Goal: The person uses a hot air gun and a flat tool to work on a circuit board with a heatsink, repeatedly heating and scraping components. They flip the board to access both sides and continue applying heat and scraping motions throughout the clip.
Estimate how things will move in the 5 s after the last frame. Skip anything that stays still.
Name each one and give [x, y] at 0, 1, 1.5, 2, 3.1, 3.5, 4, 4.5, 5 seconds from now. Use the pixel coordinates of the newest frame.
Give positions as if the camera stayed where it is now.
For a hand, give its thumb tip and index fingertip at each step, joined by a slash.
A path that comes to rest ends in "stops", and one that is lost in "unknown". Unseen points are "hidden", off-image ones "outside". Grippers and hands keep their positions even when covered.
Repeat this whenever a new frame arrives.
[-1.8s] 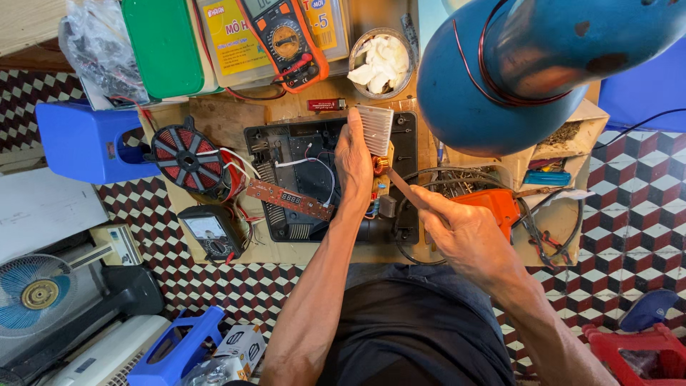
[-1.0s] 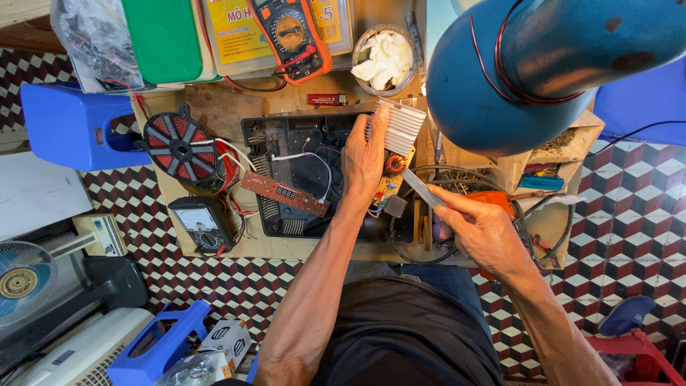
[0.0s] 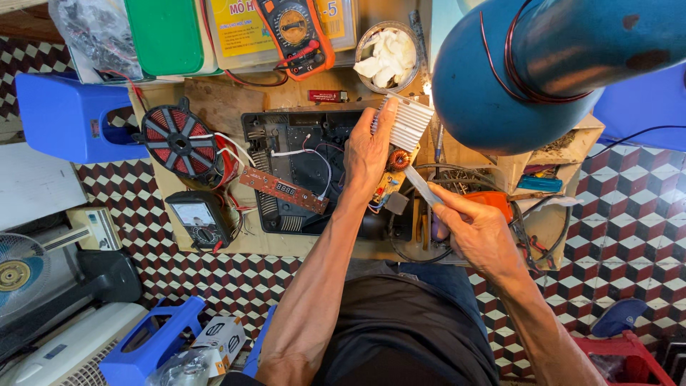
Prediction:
knife with orange handle: [435, 202] [433, 208] [433, 207] [432, 205] [433, 208] [434, 208] [440, 201] [443, 189] [447, 193]
left hand: [391, 103]/[390, 121] [398, 111]/[394, 128] [386, 110]/[387, 129] [389, 110]/[389, 130] [381, 113]/[385, 129] [389, 114]/[386, 131] [384, 123]/[383, 134] [390, 118]/[394, 130] [393, 120]/[402, 111]
right hand: [438, 209]/[430, 185] [436, 213]/[429, 191] [435, 212]/[431, 190] [435, 211]/[428, 190] [435, 212]/[430, 190] [436, 214]/[428, 193] [445, 204]/[435, 187] [445, 201]/[441, 173] [446, 203]/[445, 174]

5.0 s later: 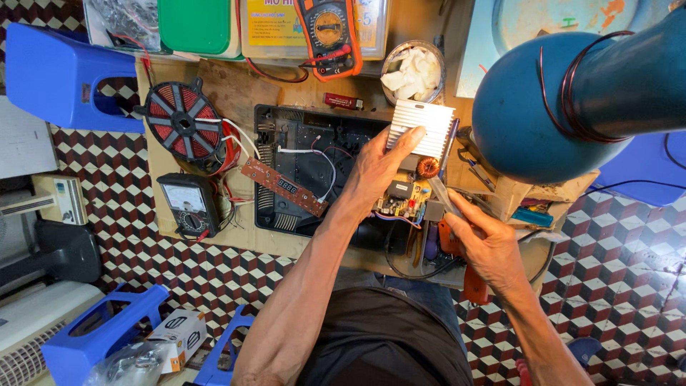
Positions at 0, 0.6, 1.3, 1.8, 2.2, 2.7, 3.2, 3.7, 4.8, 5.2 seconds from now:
circuit board with heatsink: [413, 162] [415, 157] [412, 165] [413, 168] [406, 164] [413, 160] [409, 166] [407, 169] [405, 176] [407, 178]
knife with orange handle: [451, 211] [453, 210] [459, 218] [459, 219] [455, 209] [460, 207] [457, 213] [455, 215] [452, 222] [455, 227]
left hand: [418, 134]/[421, 128] [427, 131]/[430, 127] [422, 137]/[428, 137] [426, 140]/[429, 143] [424, 157]/[422, 138] [430, 154]/[433, 139] [428, 160]/[429, 150] [426, 164]/[429, 148] [421, 170]/[426, 157] [422, 175]/[428, 162]
right hand: [450, 221]/[451, 193] [451, 219]/[452, 193] [454, 227]/[453, 199] [455, 230]/[453, 203] [455, 222]/[451, 195] [461, 215]/[456, 191] [460, 224]/[454, 197] [458, 228]/[452, 200] [456, 237]/[451, 208] [456, 240]/[449, 214]

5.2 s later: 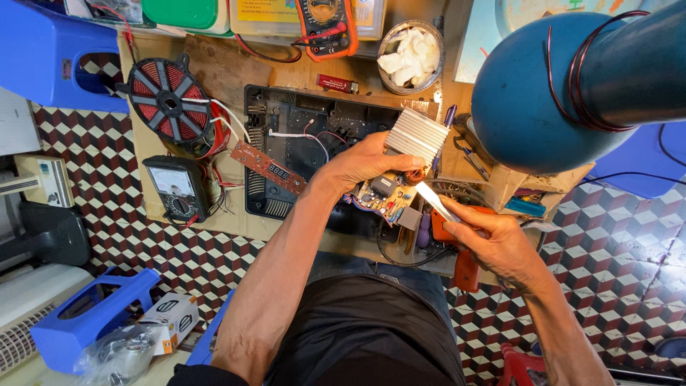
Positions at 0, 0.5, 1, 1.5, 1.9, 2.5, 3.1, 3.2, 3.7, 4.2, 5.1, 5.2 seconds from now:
circuit board with heatsink: [402, 167] [404, 165] [415, 154] [414, 159] [413, 161] [409, 166] stops
knife with orange handle: [449, 217] [457, 207] [462, 184] [461, 183] [462, 185] [459, 190] [454, 193] [453, 193] [454, 194] [452, 202] stops
left hand: [418, 164]/[423, 151] [425, 158]/[429, 152] [435, 141]/[438, 136] [432, 145]/[434, 145] [433, 149]/[434, 147] [430, 157]/[433, 154] [428, 157]/[429, 147] [427, 156]/[430, 145] [429, 156]/[431, 146] [430, 163]/[430, 148] stops
right hand: [450, 229]/[444, 203] [459, 216]/[450, 194] [455, 180]/[454, 164] [453, 183]/[449, 169] [453, 184]/[448, 170] [449, 191]/[445, 178] [443, 194]/[441, 182] [444, 194]/[441, 182] [444, 196]/[443, 179] [441, 201]/[439, 184] stops

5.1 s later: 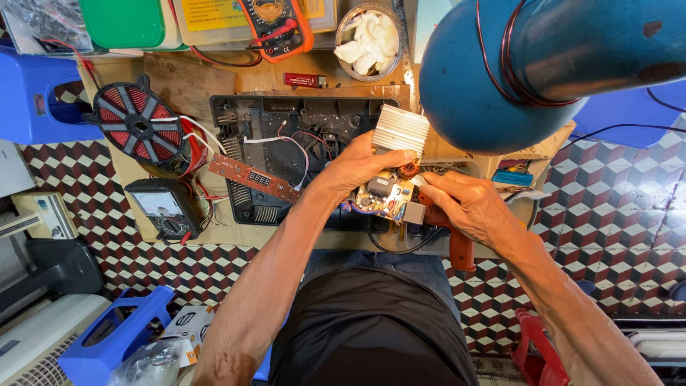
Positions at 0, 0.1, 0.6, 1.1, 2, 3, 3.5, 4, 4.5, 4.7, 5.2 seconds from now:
circuit board with heatsink: [391, 164] [391, 163] [395, 155] [395, 154] [374, 163] [354, 140] [348, 112] [384, 82] [250, 163] [270, 182] [236, 243]
knife with orange handle: [437, 191] [437, 189] [442, 176] [441, 173] [417, 200] [379, 229] [380, 209] [369, 186] [269, 253] [273, 260] [250, 326]
left hand: [410, 157]/[411, 140] [412, 154]/[411, 137] [413, 142]/[414, 126] [415, 138]/[418, 131] [347, 120]/[384, 130] [324, 153]/[348, 149] [327, 127]/[347, 114] [363, 93]/[380, 87] [225, 175]/[249, 170] [244, 191]/[266, 189] [210, 258]/[242, 248]
right hand: [428, 192]/[425, 177] [429, 191]/[426, 177] [432, 177]/[429, 163] [433, 178]/[428, 167] [408, 205]/[396, 192] [362, 220]/[372, 205] [389, 224]/[384, 235] [366, 206]/[355, 214] [422, 225]/[413, 227] [415, 200]/[415, 192] [392, 49]/[391, 45]

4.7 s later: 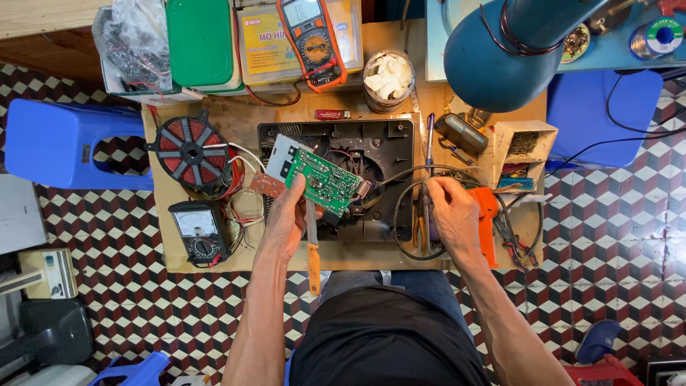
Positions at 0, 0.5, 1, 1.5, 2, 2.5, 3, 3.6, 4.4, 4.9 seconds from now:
circuit board with heatsink: [315, 177] [291, 208] [295, 225] [348, 202] [332, 212] [365, 177] [398, 145] [392, 147] stops
knife with orange handle: [313, 246] [302, 285] [314, 288] [327, 269] [319, 276] [331, 244] [359, 208] [359, 215] [358, 203] [360, 202]
round tin with white wads: [388, 78] [387, 82] [379, 114] [358, 175] [351, 181] [398, 147] hidden hidden hidden hidden
left hand: [298, 178]/[311, 184] [276, 216]/[297, 217] [283, 231]/[306, 230] [339, 198]/[350, 204] [322, 212]/[336, 209] [352, 172]/[361, 175] [390, 137]/[391, 147] [365, 200]/[377, 199] [365, 197]/[372, 209] [367, 196]/[374, 208]
right hand: [431, 185]/[429, 186] [400, 94]/[397, 95] [402, 125]/[399, 115] [385, 181]/[383, 170] [362, 183]/[374, 169] [417, 144]/[412, 153] [434, 166]/[422, 170] [427, 166]/[417, 172] [486, 224]/[485, 217] [469, 237]/[497, 215]

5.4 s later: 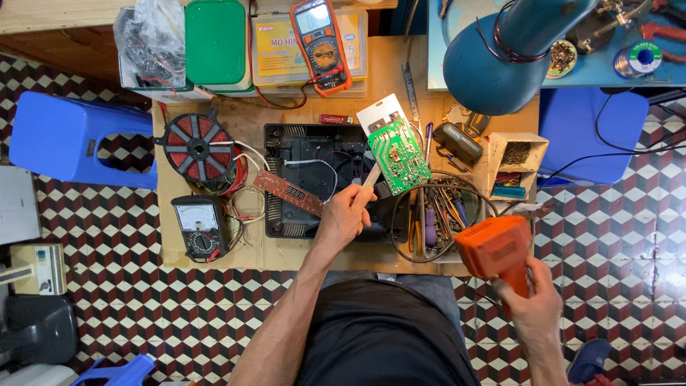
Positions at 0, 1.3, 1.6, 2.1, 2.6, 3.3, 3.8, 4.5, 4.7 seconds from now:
orange soldering gun: [497, 250] [554, 191] stops
right hand: [495, 281]/[512, 257] [524, 188]/[524, 192] stops

